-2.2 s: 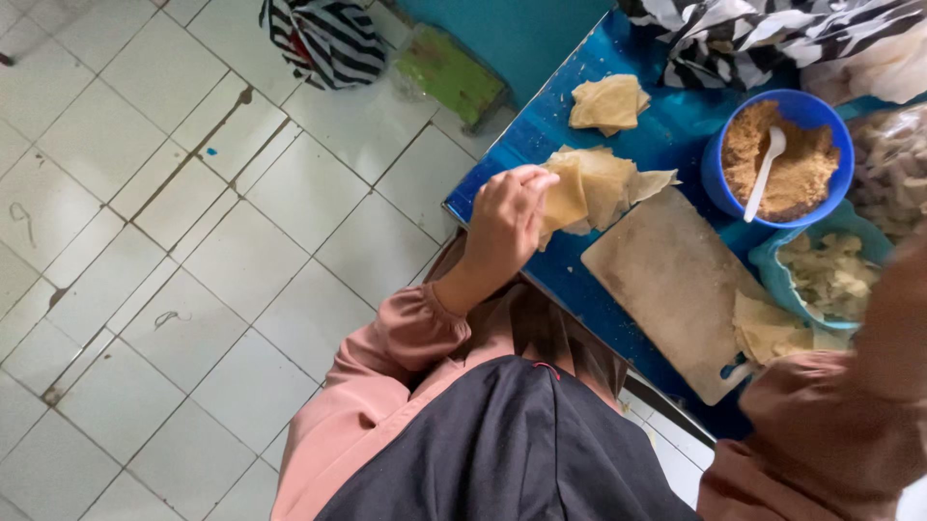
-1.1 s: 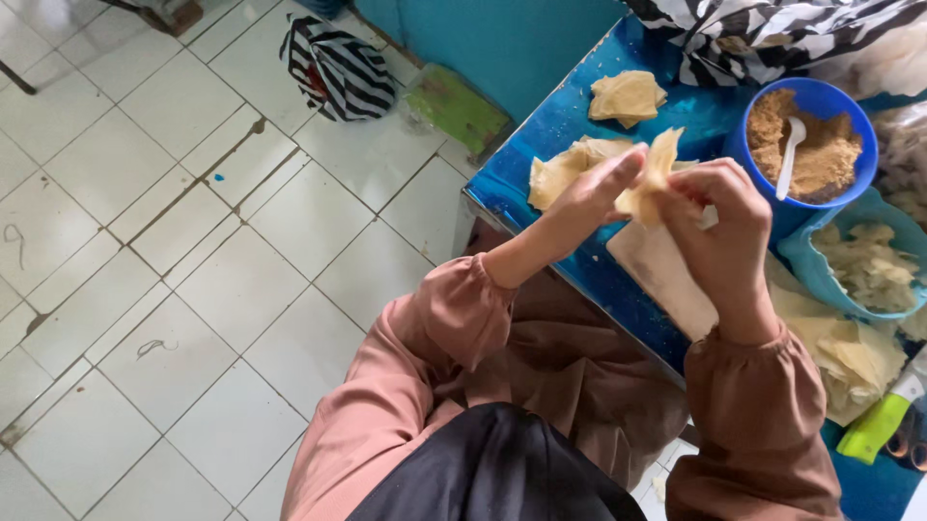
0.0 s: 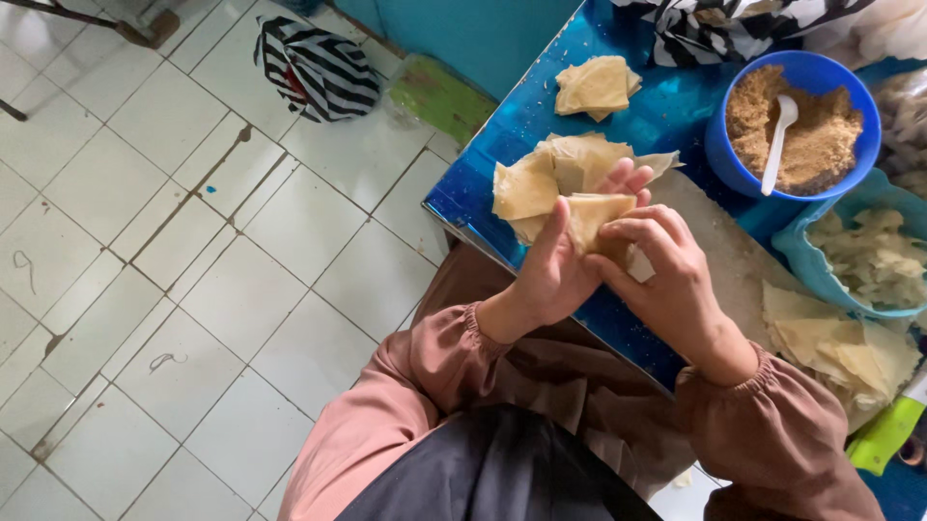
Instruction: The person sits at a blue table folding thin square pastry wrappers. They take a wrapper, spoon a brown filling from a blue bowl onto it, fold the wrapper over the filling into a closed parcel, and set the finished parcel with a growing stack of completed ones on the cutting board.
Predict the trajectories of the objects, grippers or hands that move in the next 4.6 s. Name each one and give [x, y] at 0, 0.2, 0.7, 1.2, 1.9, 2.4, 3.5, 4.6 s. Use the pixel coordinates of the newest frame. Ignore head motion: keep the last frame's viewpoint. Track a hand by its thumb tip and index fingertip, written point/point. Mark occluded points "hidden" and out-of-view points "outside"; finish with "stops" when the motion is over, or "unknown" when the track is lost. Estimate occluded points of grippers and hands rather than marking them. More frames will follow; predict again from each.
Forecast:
thin pastry wrapper: [597, 220] [619, 243] [694, 227] [657, 253] [672, 228] [667, 216] stops
thin pastry wrapper: hidden hidden hidden hidden hidden hidden [647, 224] [686, 247]
thin pastry wrapper: [582, 229] [612, 254] [594, 240] [624, 245] [630, 221] [634, 203] hidden [577, 217]
left hand: [555, 194]/[628, 161] [618, 239]/[645, 186] [597, 213]/[625, 205] [659, 249]/[660, 233] [648, 222]/[652, 209] [635, 171]/[666, 162] [652, 224]/[679, 195] [558, 202]/[579, 185]
right hand: [604, 249]/[615, 225] [630, 262]/[630, 252] [730, 228]/[719, 219] [708, 267]/[697, 246] [693, 230]/[703, 229] [699, 235]/[709, 224] [684, 239]/[673, 233] [740, 254]/[719, 230]

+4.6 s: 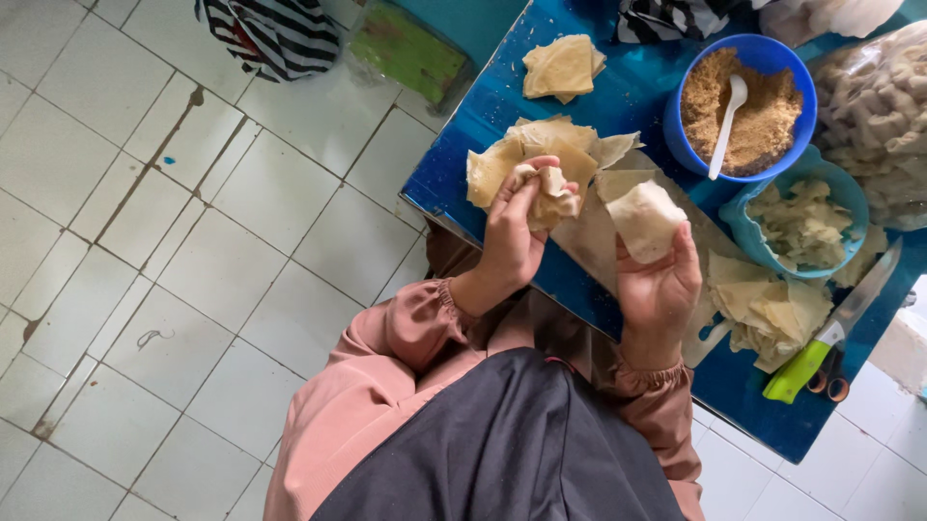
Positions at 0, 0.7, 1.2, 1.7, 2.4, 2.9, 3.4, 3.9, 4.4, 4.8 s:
thin pastry wrapper: [646, 220] [608, 246] [627, 205] [631, 197] [631, 197] [631, 197] hidden hidden hidden hidden
thin pastry wrapper: hidden hidden hidden [590, 212] [642, 263] [577, 300] [627, 224] [625, 212] hidden hidden
thin pastry wrapper: [547, 195] [580, 252] hidden hidden hidden hidden hidden [573, 193] [618, 220] [622, 225]
left hand: [530, 181]/[549, 165] [608, 236]/[617, 228] [612, 201]/[595, 199] [576, 186]/[622, 173] [583, 270]/[594, 264] [567, 300]/[584, 287] [614, 214]/[604, 206] [586, 187]/[605, 144] [619, 239]/[624, 179] [604, 226]/[622, 192]
right hand: [691, 228]/[674, 206] [645, 247]/[639, 233] [650, 208]/[657, 203] [593, 227]/[616, 215] [658, 269]/[673, 264] [627, 311]/[619, 285] [650, 217]/[653, 214] [653, 206]/[654, 206] [633, 237]/[651, 218] [630, 235]/[645, 230]

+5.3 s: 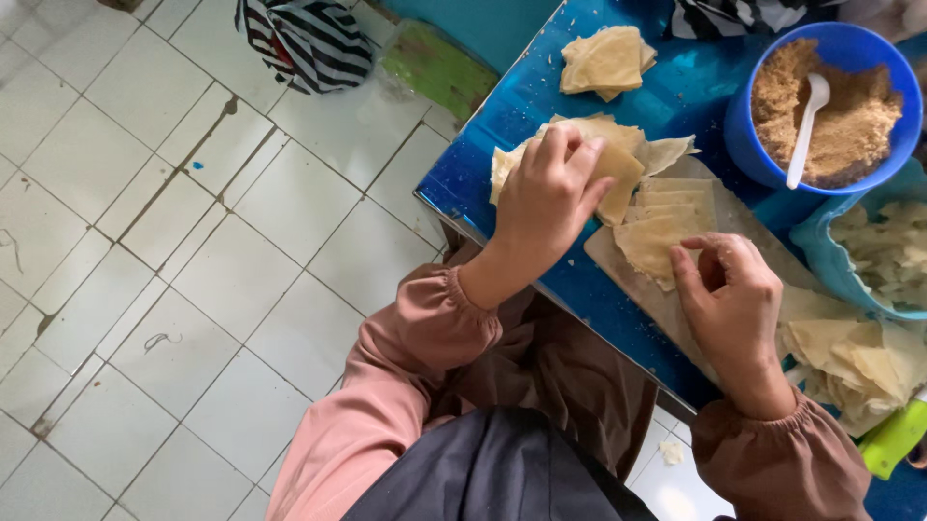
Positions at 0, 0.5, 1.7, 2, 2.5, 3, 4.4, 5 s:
thin pastry wrapper: [618, 174] [608, 173] [614, 148] [610, 156] [608, 144] [608, 143] [616, 202] [627, 270]
left hand: [605, 185]/[601, 144] [566, 137]/[580, 107] [608, 162]/[606, 145] [598, 161]/[603, 140] [604, 169]/[611, 147] [607, 174]/[608, 167] [606, 150]/[622, 132] [616, 261]/[619, 239]
right hand: [677, 254]/[692, 245] [604, 202]/[627, 188] [634, 169]/[628, 149] [623, 171]/[624, 158] [622, 162]/[632, 151] [627, 161]/[621, 158] [594, 206]/[601, 177] [644, 285]/[651, 276]

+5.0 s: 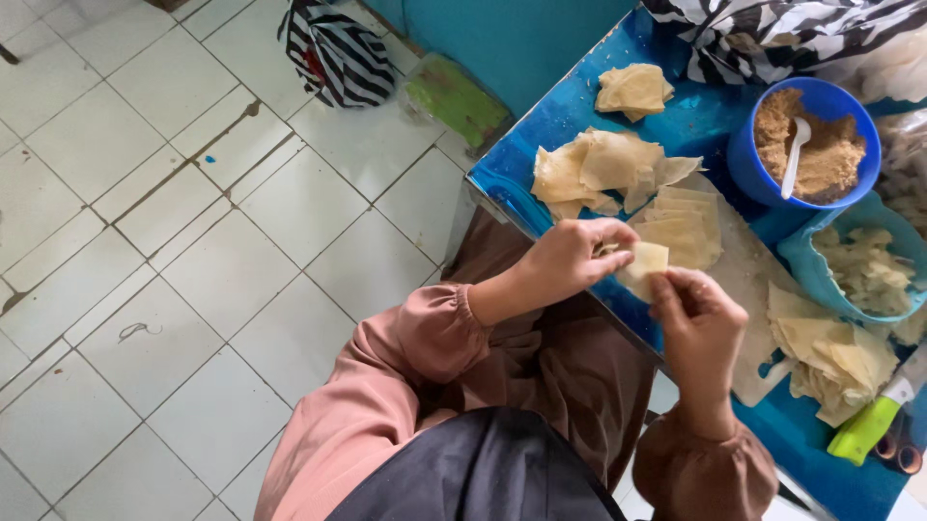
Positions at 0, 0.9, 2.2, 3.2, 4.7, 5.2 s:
thin pastry wrapper: [642, 266] [662, 243] hidden hidden hidden hidden
thin pastry wrapper: hidden hidden hidden hidden [764, 258] [655, 294]
small bunch of pastry wrappers: hidden [562, 172] [570, 170] [574, 181] [605, 231] [612, 255]
left hand: [633, 257]/[635, 240] [593, 193]/[624, 163] [546, 185]/[549, 172] [552, 118]/[560, 111] [619, 216]/[626, 215] [640, 276]/[632, 255]
right hand: [655, 281]/[660, 275] [655, 263]/[666, 254] [604, 185]/[601, 162] [578, 171]/[581, 169] [745, 270]/[752, 272] [666, 293]/[668, 282]

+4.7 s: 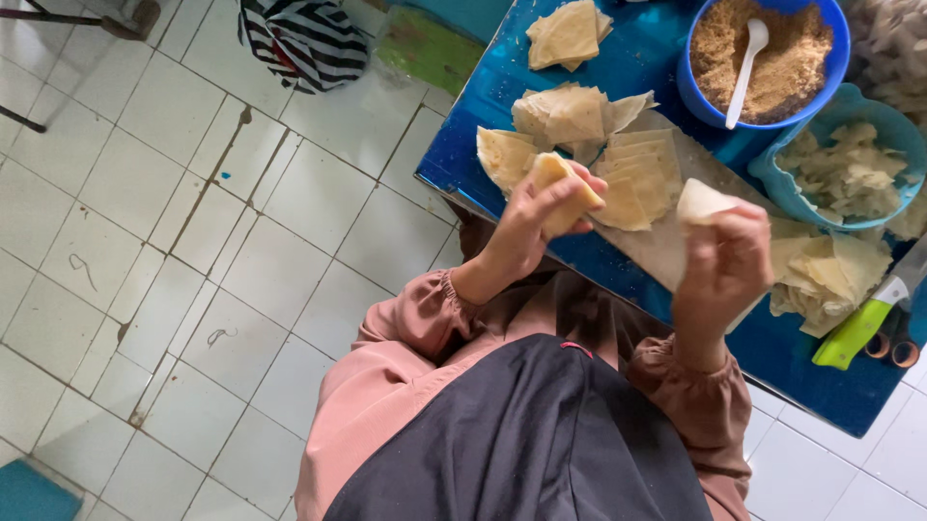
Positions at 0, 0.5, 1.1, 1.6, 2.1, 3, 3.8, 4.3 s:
thin pastry wrapper: [705, 203] [619, 246] [605, 219] [605, 219] [605, 219] [605, 219] hidden hidden
small bunch of pastry wrappers: [562, 194] [574, 214] [559, 194] [592, 194] [595, 200] [535, 117] [507, 141] [507, 141]
thin pastry wrapper: hidden hidden hidden hidden [594, 196] [719, 229] [603, 238] [594, 233]
left hand: [569, 178]/[582, 171] [603, 231]/[594, 211] [521, 170]/[572, 153] [549, 191]/[607, 163] [566, 200]/[607, 166] [548, 144]/[538, 120] [588, 236]/[587, 227] [575, 216]/[566, 208]
right hand: [693, 214]/[699, 215] [634, 240]/[636, 229] [613, 213]/[617, 205] [583, 231]/[599, 215] [593, 223]/[601, 215] [745, 244]/[740, 241] [624, 238]/[629, 232] [792, 247]/[817, 227]

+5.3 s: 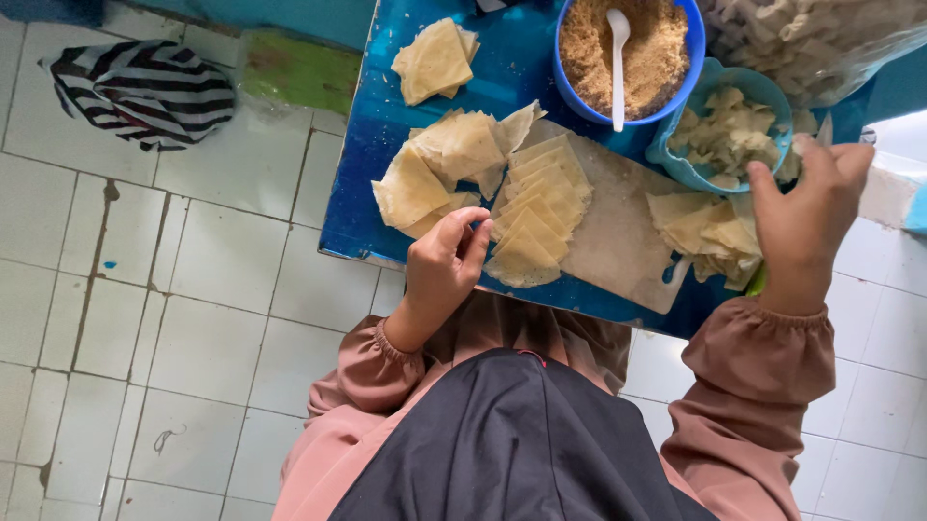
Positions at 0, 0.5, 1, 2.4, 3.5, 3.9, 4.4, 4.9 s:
left hand: [489, 225]/[484, 213] [489, 224]/[483, 212] [492, 225]/[484, 211] [517, 245]/[506, 246] [520, 239]/[515, 218] [520, 240]/[516, 217] [520, 238]/[515, 200] [518, 236]/[520, 205]
right hand: [757, 176]/[794, 152] [757, 175]/[763, 164] [756, 163]/[767, 155] [587, 256]/[542, 224] [726, 206]/[726, 145] [696, 228]/[669, 206] [584, 241]/[529, 217] [591, 209]/[564, 175]

